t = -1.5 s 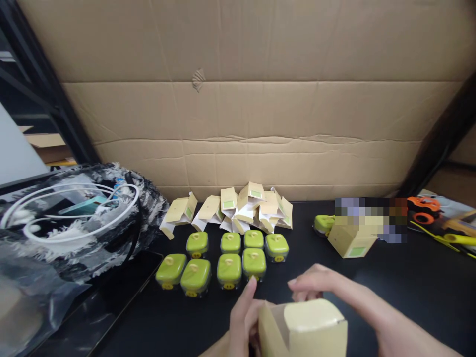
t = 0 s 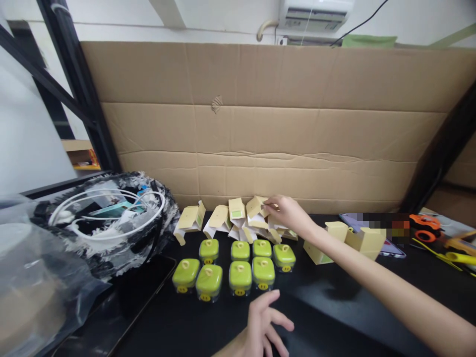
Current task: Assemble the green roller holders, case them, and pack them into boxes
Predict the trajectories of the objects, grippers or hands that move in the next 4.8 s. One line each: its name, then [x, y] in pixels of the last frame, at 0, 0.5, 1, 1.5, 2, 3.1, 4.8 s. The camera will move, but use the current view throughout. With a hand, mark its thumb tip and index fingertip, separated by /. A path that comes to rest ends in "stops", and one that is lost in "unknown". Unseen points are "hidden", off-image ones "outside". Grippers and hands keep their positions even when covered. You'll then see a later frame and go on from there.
yellow carton with green label: [257, 209] [276, 276] [280, 280] [279, 286] [277, 280] [293, 299] [310, 250]
left hand: outside/[278, 294] [272, 319]/[280, 299] outside/[285, 302] outside/[278, 302] outside/[276, 299] outside/[290, 332] unknown
right hand: [262, 207]/[263, 203] [321, 310]/[297, 290] [322, 339]/[299, 310] [319, 344]/[294, 300] [320, 338]/[297, 307] [330, 341]/[318, 311] [321, 239]/[324, 213]

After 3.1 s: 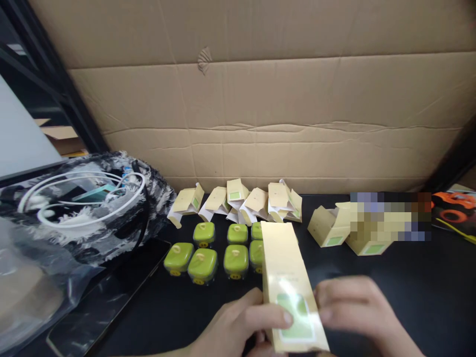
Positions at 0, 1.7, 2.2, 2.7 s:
yellow carton with green label: [291, 288] [314, 233] stops
right hand: [333, 346]/[320, 311] [327, 222]/[333, 192] [275, 194]/[278, 192] [268, 172]/[276, 166]

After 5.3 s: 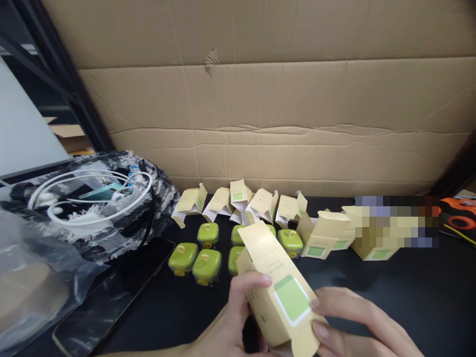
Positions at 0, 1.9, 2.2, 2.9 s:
yellow carton with green label: [277, 286] [395, 272] stops
yellow carton with green label: [289, 209] [289, 209] [284, 209] [300, 278]
left hand: outside/[261, 285] outside/[280, 286] unknown

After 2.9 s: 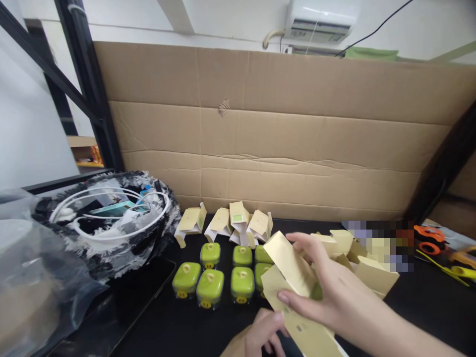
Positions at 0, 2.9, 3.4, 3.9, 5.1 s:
yellow carton with green label: [299, 297] [374, 318] [389, 304] [404, 289] [404, 289]
yellow carton with green label: [260, 225] [260, 225] [260, 225] [260, 225] [288, 310]
left hand: [279, 346]/[288, 324] [283, 347]/[290, 319] outside/[302, 330] unknown
right hand: [283, 288]/[286, 238] [364, 339]/[348, 268] unknown

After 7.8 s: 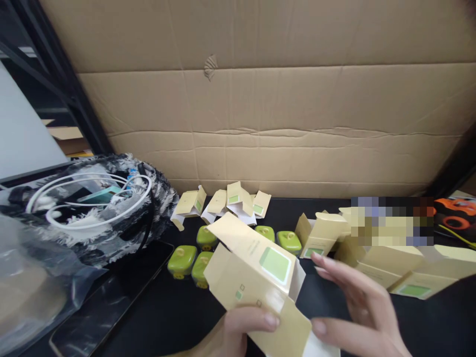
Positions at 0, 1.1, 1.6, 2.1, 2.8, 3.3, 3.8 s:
yellow carton with green label: [257, 281] [275, 276] [281, 282] [293, 288] [301, 178] [312, 203] [312, 203]
left hand: outside/[273, 321] outside/[273, 309] outside/[283, 320] outside/[295, 324] outside/[285, 295] outside/[291, 298] outside/[298, 314]

